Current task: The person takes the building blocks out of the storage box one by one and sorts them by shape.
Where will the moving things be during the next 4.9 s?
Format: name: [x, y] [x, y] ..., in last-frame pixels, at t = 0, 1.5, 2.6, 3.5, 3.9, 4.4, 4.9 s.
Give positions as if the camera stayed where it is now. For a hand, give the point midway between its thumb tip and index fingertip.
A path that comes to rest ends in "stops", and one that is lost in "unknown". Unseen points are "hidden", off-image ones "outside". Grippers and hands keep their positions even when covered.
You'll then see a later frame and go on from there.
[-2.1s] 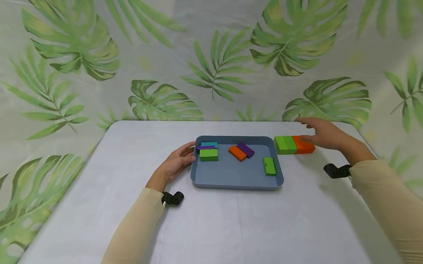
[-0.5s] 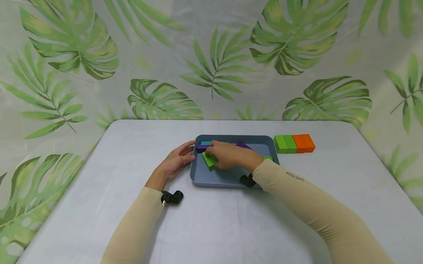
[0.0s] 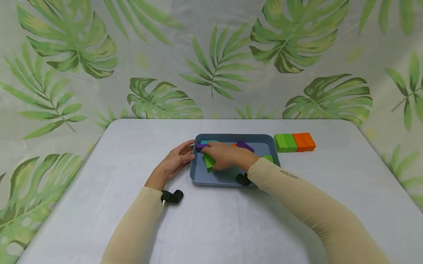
green building block: [210, 161] [252, 133] [313, 118] [323, 136] [321, 140] [319, 141] [316, 140]
right hand: [209, 160] [251, 132] [314, 118] [325, 134] [324, 138] [320, 141] [317, 139]

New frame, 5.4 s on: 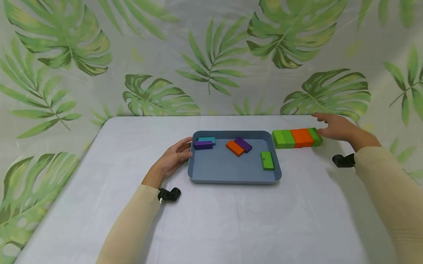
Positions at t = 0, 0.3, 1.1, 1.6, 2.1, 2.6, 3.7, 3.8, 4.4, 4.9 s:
purple building block: [203, 145] [203, 145] [203, 145] [203, 145] [201, 146] [201, 149] [217, 153] [218, 154] [220, 155] [229, 143]
right hand: [315, 123] [306, 116] [236, 130] [209, 140] [205, 148] [206, 146] [217, 154] [219, 155] [222, 153] [230, 144]

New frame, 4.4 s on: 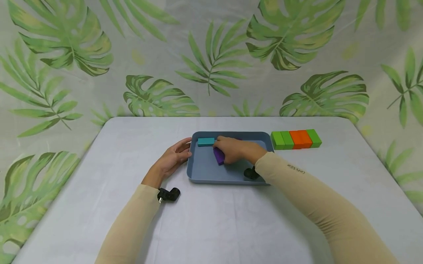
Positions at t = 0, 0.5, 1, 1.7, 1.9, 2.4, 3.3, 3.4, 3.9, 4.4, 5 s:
purple building block: [219, 155] [228, 144] [266, 138] [308, 157] [304, 160] [291, 168] [286, 170] stops
right hand: [221, 154] [230, 145] [267, 139] [307, 159] [302, 161] [291, 167] [285, 170] [285, 170] [286, 161] [270, 145] [227, 144]

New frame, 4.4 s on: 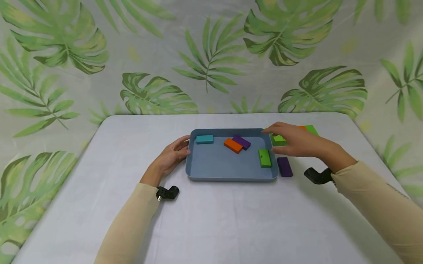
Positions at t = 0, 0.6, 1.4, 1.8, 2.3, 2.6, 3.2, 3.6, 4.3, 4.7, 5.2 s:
teal building block: [204, 139] [204, 139] [204, 139] [201, 141] [203, 145] [202, 145] [203, 147] [203, 148] [204, 147] [204, 147] [209, 149]
right hand: [268, 142] [226, 142] [206, 137] [204, 145] [206, 144] [205, 145] [204, 146] [205, 146] [205, 147] [205, 146] [209, 147]

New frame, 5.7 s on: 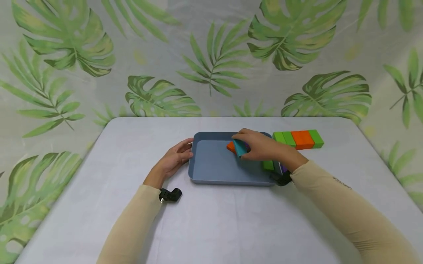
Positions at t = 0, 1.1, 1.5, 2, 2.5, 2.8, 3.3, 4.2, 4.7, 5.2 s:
teal building block: [239, 148] [302, 159] [303, 162] [300, 167] [299, 168] stops
right hand: [238, 147] [299, 159] [301, 162] [297, 167] [295, 168] [295, 170] [293, 170] [294, 155] [276, 148] [258, 143]

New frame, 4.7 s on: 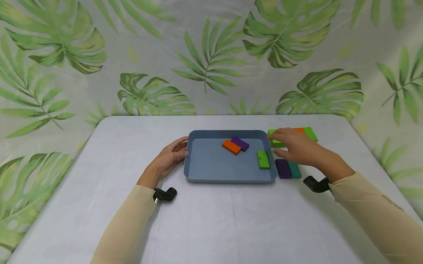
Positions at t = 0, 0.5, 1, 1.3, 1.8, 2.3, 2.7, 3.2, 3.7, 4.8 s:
orange building block: [231, 147] [231, 147] [231, 148] [230, 148] [227, 147] [229, 149] [228, 148] [229, 148] [227, 149] [269, 145]
right hand: [272, 146] [254, 141] [234, 146] [230, 146] [229, 147] [231, 149] [231, 148] [232, 147] [227, 147] [267, 146]

